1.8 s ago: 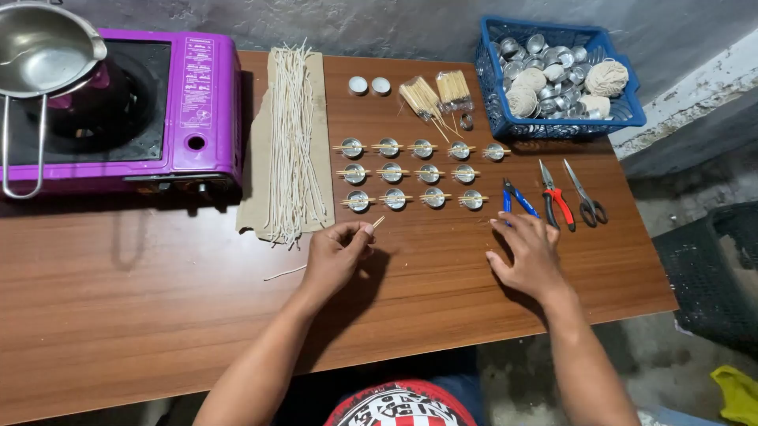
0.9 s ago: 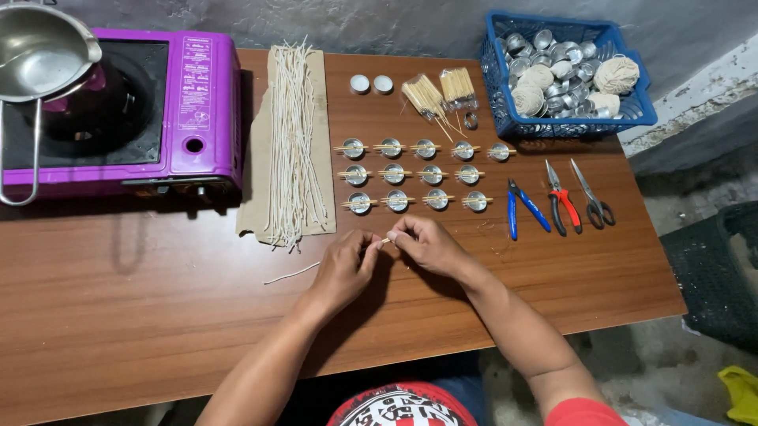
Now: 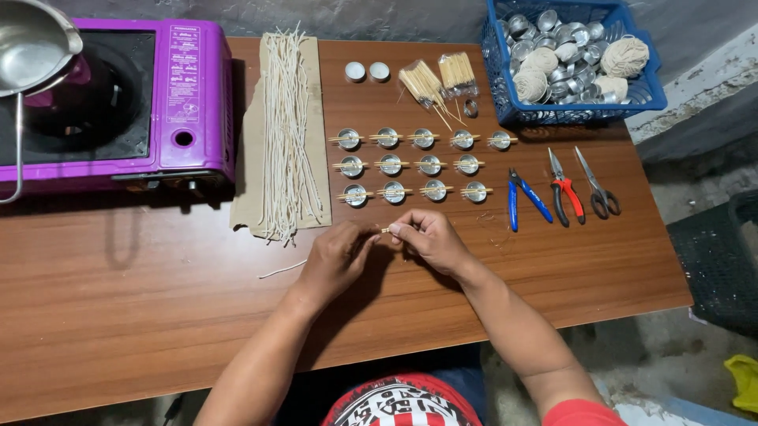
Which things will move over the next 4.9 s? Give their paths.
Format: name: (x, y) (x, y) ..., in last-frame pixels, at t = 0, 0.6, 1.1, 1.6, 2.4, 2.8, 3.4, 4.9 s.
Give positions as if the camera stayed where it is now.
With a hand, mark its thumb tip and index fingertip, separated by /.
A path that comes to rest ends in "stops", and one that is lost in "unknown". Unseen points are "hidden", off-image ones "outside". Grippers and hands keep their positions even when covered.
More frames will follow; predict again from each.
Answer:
pair of wooden toothpicks (wick holder): (385, 231) (384, 232) (382, 237) (378, 241) (382, 239) (381, 246) (380, 244) (384, 239)
left hand: (378, 236)/(376, 234) (378, 236)/(381, 232) (372, 247)/(372, 241) (371, 244)/(372, 241) (375, 242)/(378, 244) (372, 248)/(377, 249) (376, 247)/(377, 243) (377, 248)/(383, 248)
right hand: (391, 227)/(388, 231) (387, 230)/(385, 233) (385, 233)/(382, 234) (382, 238)/(379, 239) (381, 243)/(382, 238) (383, 248)/(381, 243) (387, 248)/(385, 248) (394, 236)/(393, 236)

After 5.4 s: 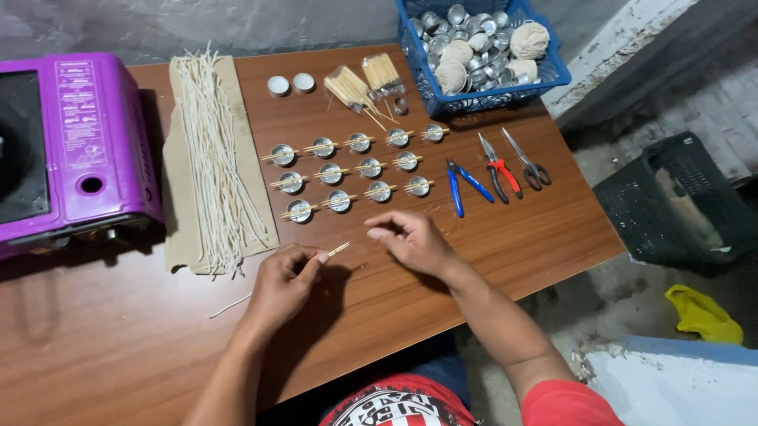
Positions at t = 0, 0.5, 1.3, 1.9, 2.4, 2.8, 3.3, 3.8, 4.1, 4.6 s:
pair of wooden toothpicks (wick holder): (334, 251) (332, 245) (317, 240) (312, 236) (313, 239) stops
red and black needle-nose pliers: (497, 164) (495, 164) (426, 202) (344, 273) (342, 277) (340, 279) stops
left hand: (322, 257)/(326, 256) (321, 252)/(323, 253) (309, 244)/(313, 249) (307, 240)/(309, 248) (308, 242)/(302, 253) (309, 241)/(301, 253) (307, 247)/(298, 253) stops
right hand: (372, 236)/(367, 228) (485, 173)/(500, 180) (439, 207)/(420, 197) (355, 284)/(367, 290) (349, 283)/(357, 292) (348, 285)/(342, 291) (344, 285)/(343, 294) (345, 286)/(348, 297) (351, 288)/(343, 292) (349, 288)/(351, 297)

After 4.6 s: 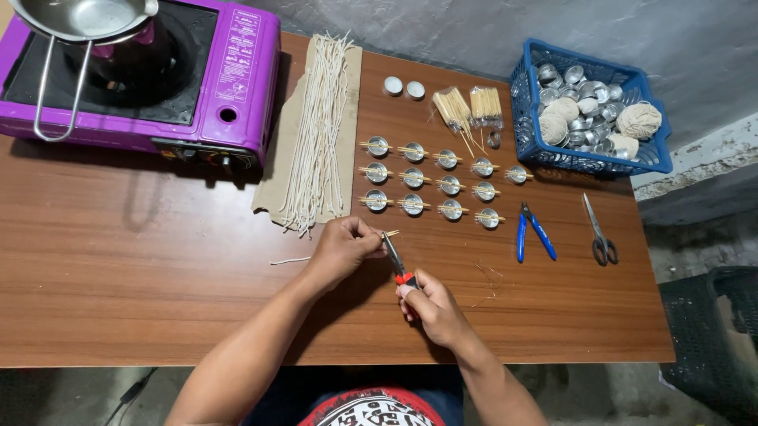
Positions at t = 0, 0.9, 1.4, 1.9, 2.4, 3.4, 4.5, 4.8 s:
pair of wooden toothpicks (wick holder): (386, 234) (386, 232) (387, 233) (384, 231) (388, 233) (396, 241) (395, 249) (392, 247)
red and black needle-nose pliers: (404, 278) (405, 275) (405, 277) (430, 275) (570, 218) stops
left hand: (382, 238)/(372, 242) (382, 237)/(377, 240) (385, 236)/(379, 241) (380, 234)/(375, 239) (383, 234)/(378, 239) (387, 246)/(386, 249) stops
right hand: (403, 287)/(402, 296) (402, 285)/(402, 295) (401, 287)/(402, 298) (437, 291)/(434, 299) (559, 227)/(573, 229) (472, 231)/(471, 221) (402, 248)/(400, 249) (403, 245)/(400, 247)

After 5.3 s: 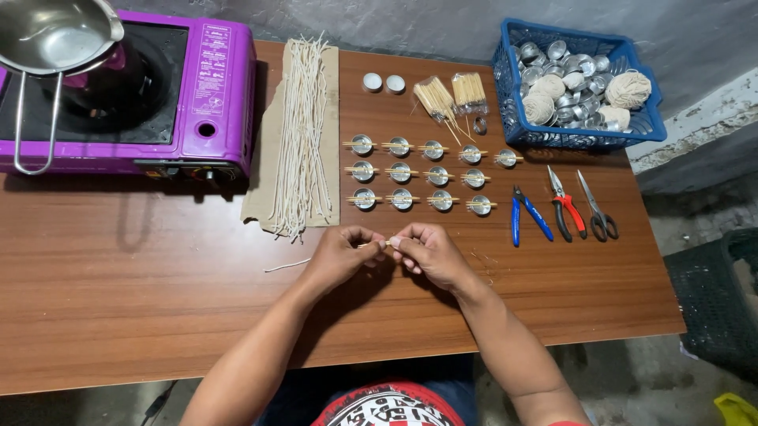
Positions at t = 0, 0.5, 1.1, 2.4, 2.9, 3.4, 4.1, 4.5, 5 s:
pair of wooden toothpicks (wick holder): (381, 244) (382, 244) (400, 220) (394, 230) (389, 234) (390, 234) (388, 240) stops
short piece of white wick: hidden hidden (349, 242) (367, 228) (373, 230) (373, 231) (372, 240) (376, 246) (377, 244)
left hand: (383, 245)/(383, 242) (380, 246)/(381, 247) (339, 238)/(341, 233) (362, 230)/(363, 214) (370, 232)/(372, 221) (368, 234)/(365, 223) (370, 243)/(360, 234) (372, 250)/(357, 241) (375, 245)/(365, 224)
right hand: (394, 242)/(391, 243) (391, 244)/(388, 243) (412, 221)/(412, 224) (406, 227)/(409, 230) (401, 230)/(403, 234) (404, 229)/(405, 234) (402, 235)/(404, 239) stops

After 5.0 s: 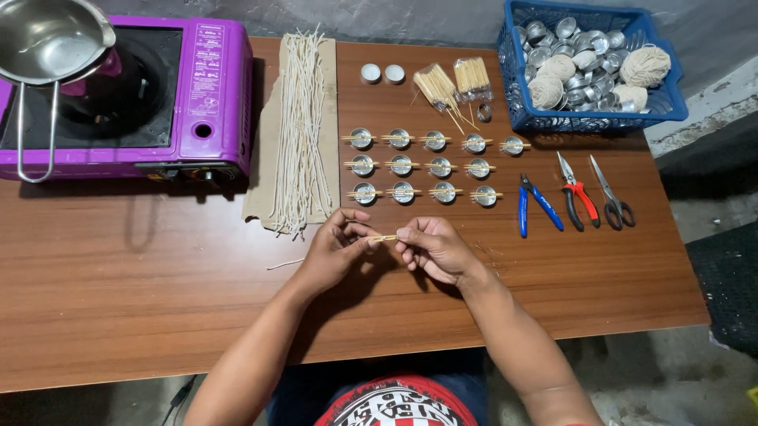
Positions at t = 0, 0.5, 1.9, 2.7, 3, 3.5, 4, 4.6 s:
left hand: (375, 240)/(366, 219) (379, 243)/(383, 243) (383, 252)/(387, 249) (372, 234)/(374, 236) (370, 233)/(372, 236) (371, 236)/(373, 238) (376, 247)/(376, 244) (380, 246)/(379, 242)

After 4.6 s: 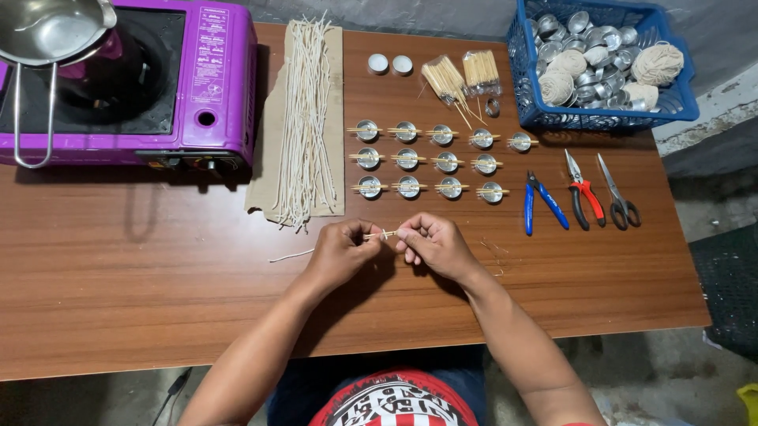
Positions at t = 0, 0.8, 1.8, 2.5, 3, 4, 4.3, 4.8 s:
pair of wooden toothpicks (wick holder): (384, 234) (390, 228) (392, 228) (385, 219) stops
short piece of white wick: (385, 234) (383, 230) (390, 229) (383, 219) stops
left hand: (383, 241)/(383, 237) (379, 235)/(380, 234) (372, 237)/(375, 235) (366, 226)/(367, 229) stops
right hand: (400, 232)/(398, 232) (410, 222)/(402, 224) (408, 227)/(406, 224) (563, 67)/(555, 68) (555, 66)/(542, 58) (536, 167)/(534, 162) (541, 174)/(540, 176) (537, 161)/(536, 162)

